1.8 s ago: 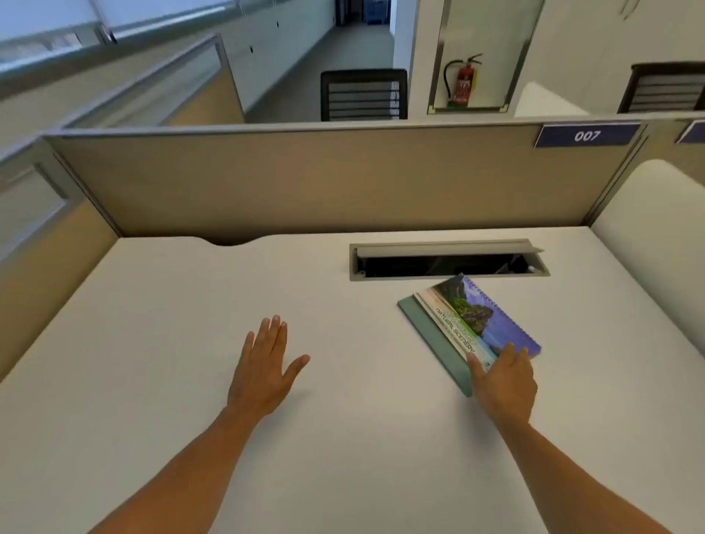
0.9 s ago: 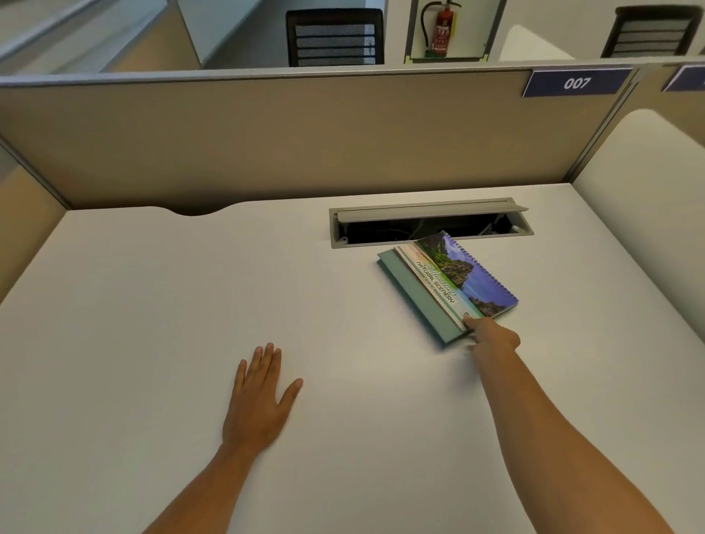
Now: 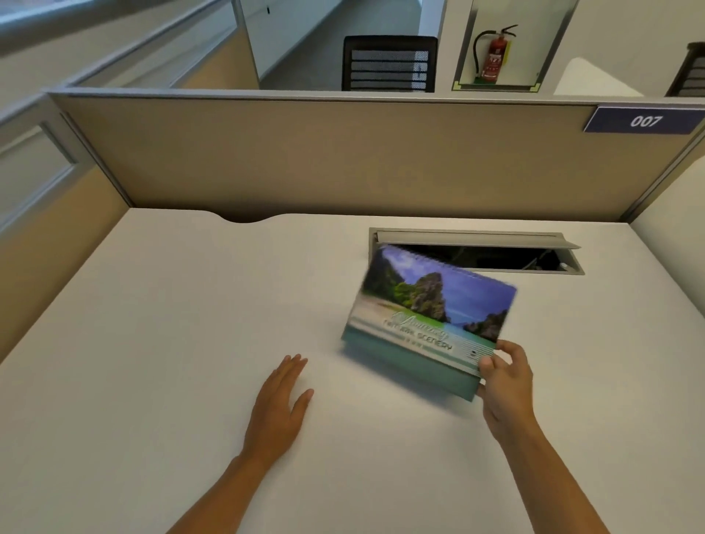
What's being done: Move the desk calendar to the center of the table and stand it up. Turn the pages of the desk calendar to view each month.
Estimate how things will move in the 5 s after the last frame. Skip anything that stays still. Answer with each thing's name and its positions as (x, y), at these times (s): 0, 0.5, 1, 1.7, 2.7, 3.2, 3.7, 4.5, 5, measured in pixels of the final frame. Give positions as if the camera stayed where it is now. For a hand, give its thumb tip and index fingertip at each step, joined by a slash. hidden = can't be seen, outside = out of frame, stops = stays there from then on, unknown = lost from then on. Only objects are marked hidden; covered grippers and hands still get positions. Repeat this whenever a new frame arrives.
spiral-bound desk calendar: (431, 319) (325, 286) (314, 265) (315, 261) (321, 266) (311, 252) (315, 259) (319, 263) (322, 262)
left hand: (309, 389)/(303, 356) (275, 341)/(260, 300) (267, 308)/(262, 284) (274, 304)/(271, 294) (284, 313)/(274, 298) (276, 304)/(272, 292) (276, 305)/(271, 293) (278, 309)/(275, 296) (281, 307)/(271, 295)
right hand: (481, 362)/(487, 347) (389, 290)/(386, 281) (364, 266)/(365, 250) (355, 287)/(367, 267) (393, 270)/(383, 275) (380, 152)/(356, 166) (362, 259)/(373, 250) (377, 265)/(380, 266) (386, 236)/(376, 250)

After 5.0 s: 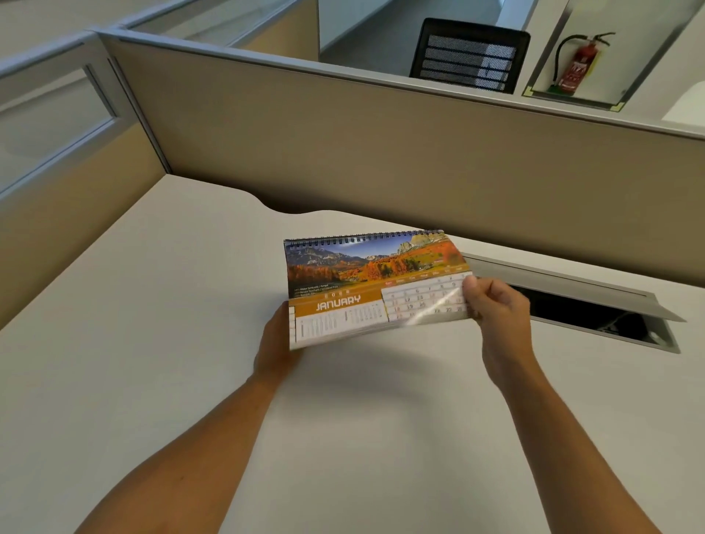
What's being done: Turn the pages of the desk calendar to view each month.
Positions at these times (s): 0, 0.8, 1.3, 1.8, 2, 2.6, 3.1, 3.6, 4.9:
spiral-bound desk calendar: (372, 285) (362, 275) (361, 274) (366, 278) (369, 285) (356, 273) stops
right hand: (465, 277)/(451, 294) (432, 273)/(423, 265) (418, 292)/(428, 283) (436, 292)/(441, 290) (451, 289)/(443, 296) (423, 211)/(406, 206) (415, 284)/(429, 267) (434, 288)/(432, 287) (411, 274)/(421, 257)

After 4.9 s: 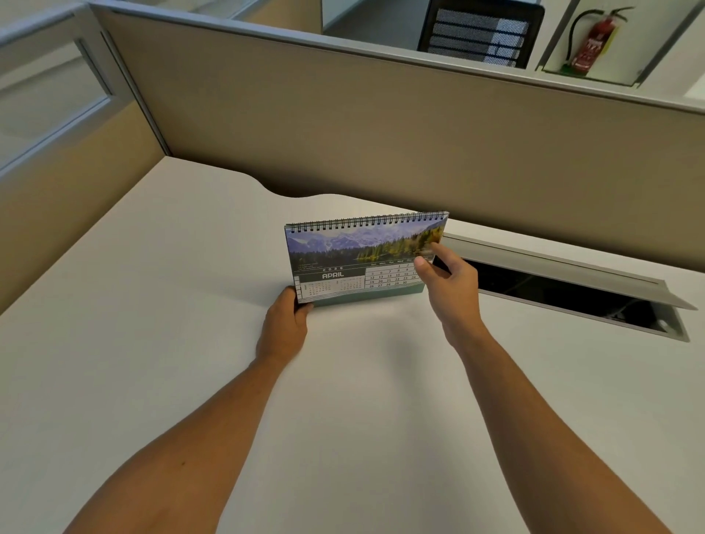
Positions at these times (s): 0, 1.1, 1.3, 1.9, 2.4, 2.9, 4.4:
right hand: (416, 259)/(426, 242) (416, 257)/(437, 239) (419, 257)/(437, 240) (430, 259)/(446, 254) (450, 251)/(448, 265) (510, 170)/(456, 200) (429, 262)/(447, 254)

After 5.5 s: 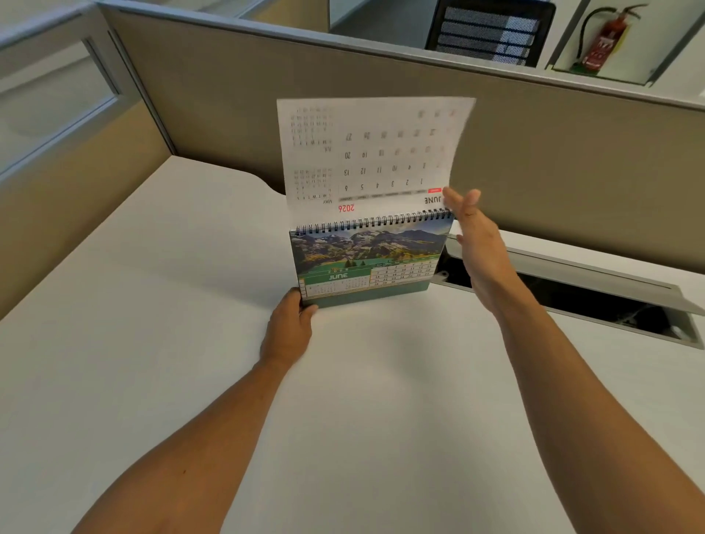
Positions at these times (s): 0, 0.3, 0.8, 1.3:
left hand: (312, 305)/(310, 294) (314, 303)/(311, 292) (318, 303)/(308, 286) (320, 308)/(292, 278)
right hand: (469, 189)/(429, 187) (439, 209)/(433, 200) (424, 235)/(438, 196) (432, 294)/(466, 245)

